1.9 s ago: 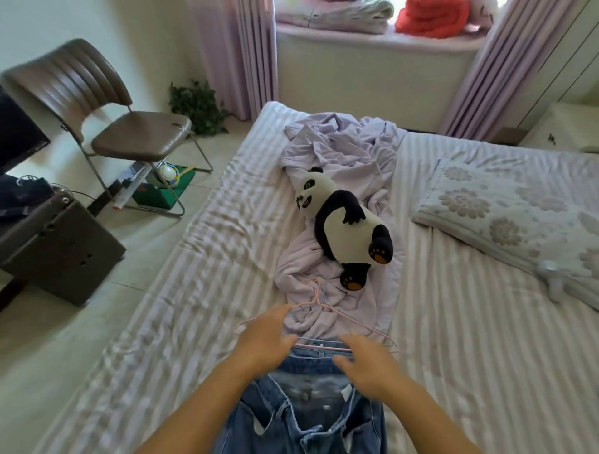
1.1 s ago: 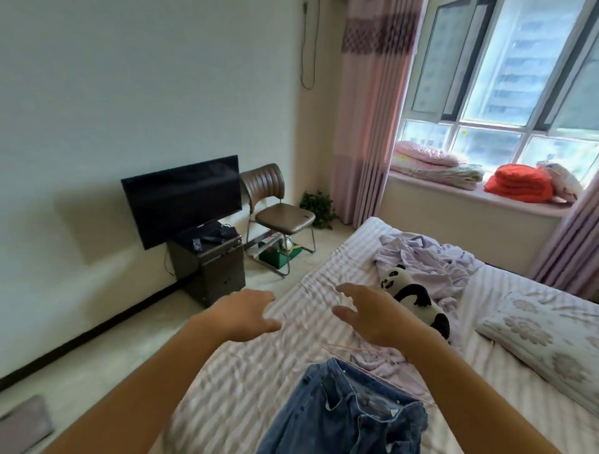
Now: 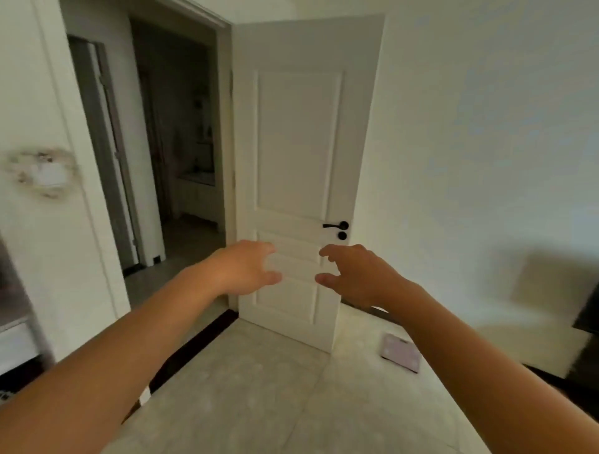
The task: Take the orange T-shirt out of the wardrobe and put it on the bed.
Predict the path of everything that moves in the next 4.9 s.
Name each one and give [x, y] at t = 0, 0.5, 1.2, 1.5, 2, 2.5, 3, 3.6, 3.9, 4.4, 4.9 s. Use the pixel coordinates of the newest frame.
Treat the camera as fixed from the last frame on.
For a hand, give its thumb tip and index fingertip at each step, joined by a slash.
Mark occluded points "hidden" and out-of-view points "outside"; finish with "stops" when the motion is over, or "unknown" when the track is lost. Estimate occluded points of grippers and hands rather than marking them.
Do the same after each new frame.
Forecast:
left hand: [286, 273]/[281, 247] outside outside outside outside outside outside outside outside outside outside
right hand: [314, 274]/[318, 249] outside outside outside outside outside outside outside outside outside outside

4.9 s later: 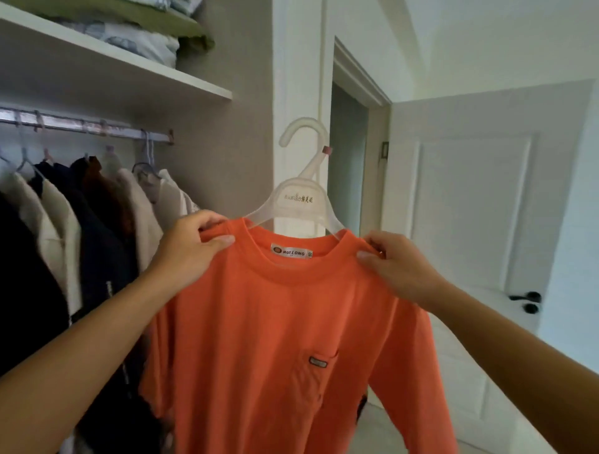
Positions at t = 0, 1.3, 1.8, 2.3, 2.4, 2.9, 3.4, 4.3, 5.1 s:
orange T-shirt on a hanger: [276, 360] outside outside hidden hidden hidden hidden hidden hidden
left hand: [237, 239]/[235, 227] outside outside unknown
right hand: [359, 251]/[359, 259] outside unknown

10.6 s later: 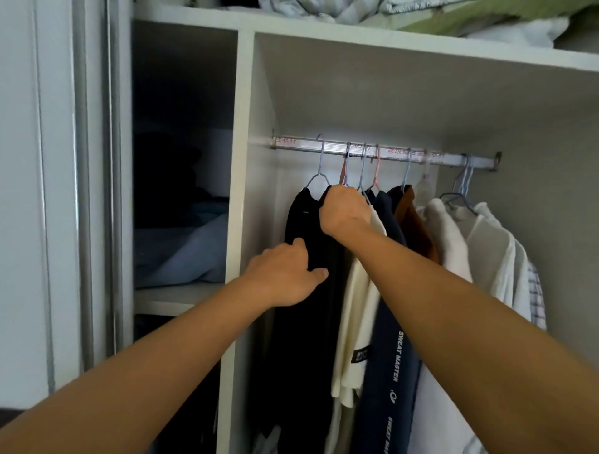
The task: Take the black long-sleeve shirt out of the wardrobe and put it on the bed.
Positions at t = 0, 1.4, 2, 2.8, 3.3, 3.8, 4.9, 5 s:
black long-sleeve shirt on a hanger: [304, 328] outside hidden hidden hidden hidden hidden hidden
left hand: [327, 266]/[302, 248] [403, 248]/[409, 251] outside unknown
right hand: [332, 211]/[335, 205] outside unknown

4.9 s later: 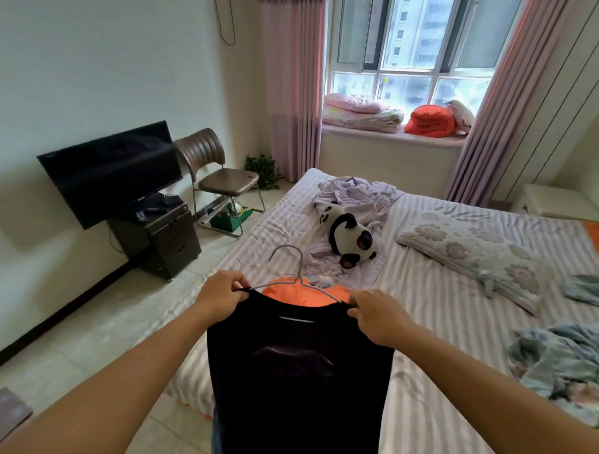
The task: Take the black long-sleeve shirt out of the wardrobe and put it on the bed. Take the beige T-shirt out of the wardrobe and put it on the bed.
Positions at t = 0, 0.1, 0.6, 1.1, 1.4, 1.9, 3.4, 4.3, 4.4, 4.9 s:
black long-sleeve shirt on a hanger: [298, 379] [299, 359] [307, 307] [316, 298] [318, 303] [316, 319] [282, 289] hidden hidden hidden
left hand: [246, 295]/[250, 292] [254, 282]/[258, 280] [281, 255]/[287, 252] [295, 253]/[301, 252] [299, 264]/[307, 260] [310, 289]/[306, 274] [219, 249]/[201, 226] unknown
right hand: [350, 305]/[353, 305] [349, 293]/[352, 294] [351, 264]/[350, 266] [352, 262]/[350, 265] [350, 271]/[349, 273] [330, 289]/[347, 281] [242, 233]/[248, 210] unknown

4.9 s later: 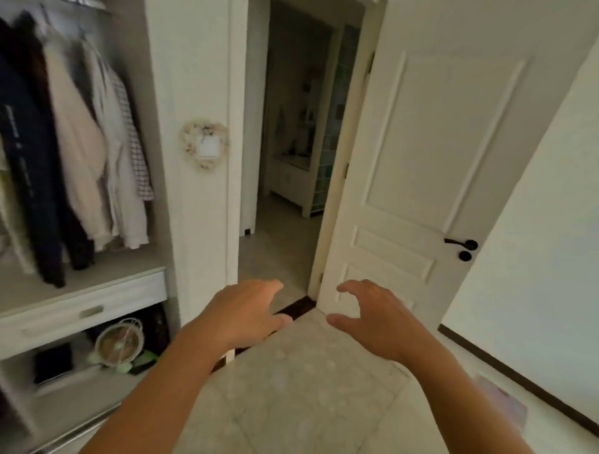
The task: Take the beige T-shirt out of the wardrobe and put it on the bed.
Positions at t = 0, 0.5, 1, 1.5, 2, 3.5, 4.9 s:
beige T-shirt on a hanger: hidden outside outside outside outside outside [242, 274]
left hand: [297, 311]/[288, 274] [164, 238]/[149, 209] [51, 187]/[33, 161] outside outside outside [211, 143]/[218, 139]
right hand: [325, 310]/[334, 283] [189, 228]/[191, 207] [74, 189]/[81, 172] outside outside outside [308, 164]/[301, 176]

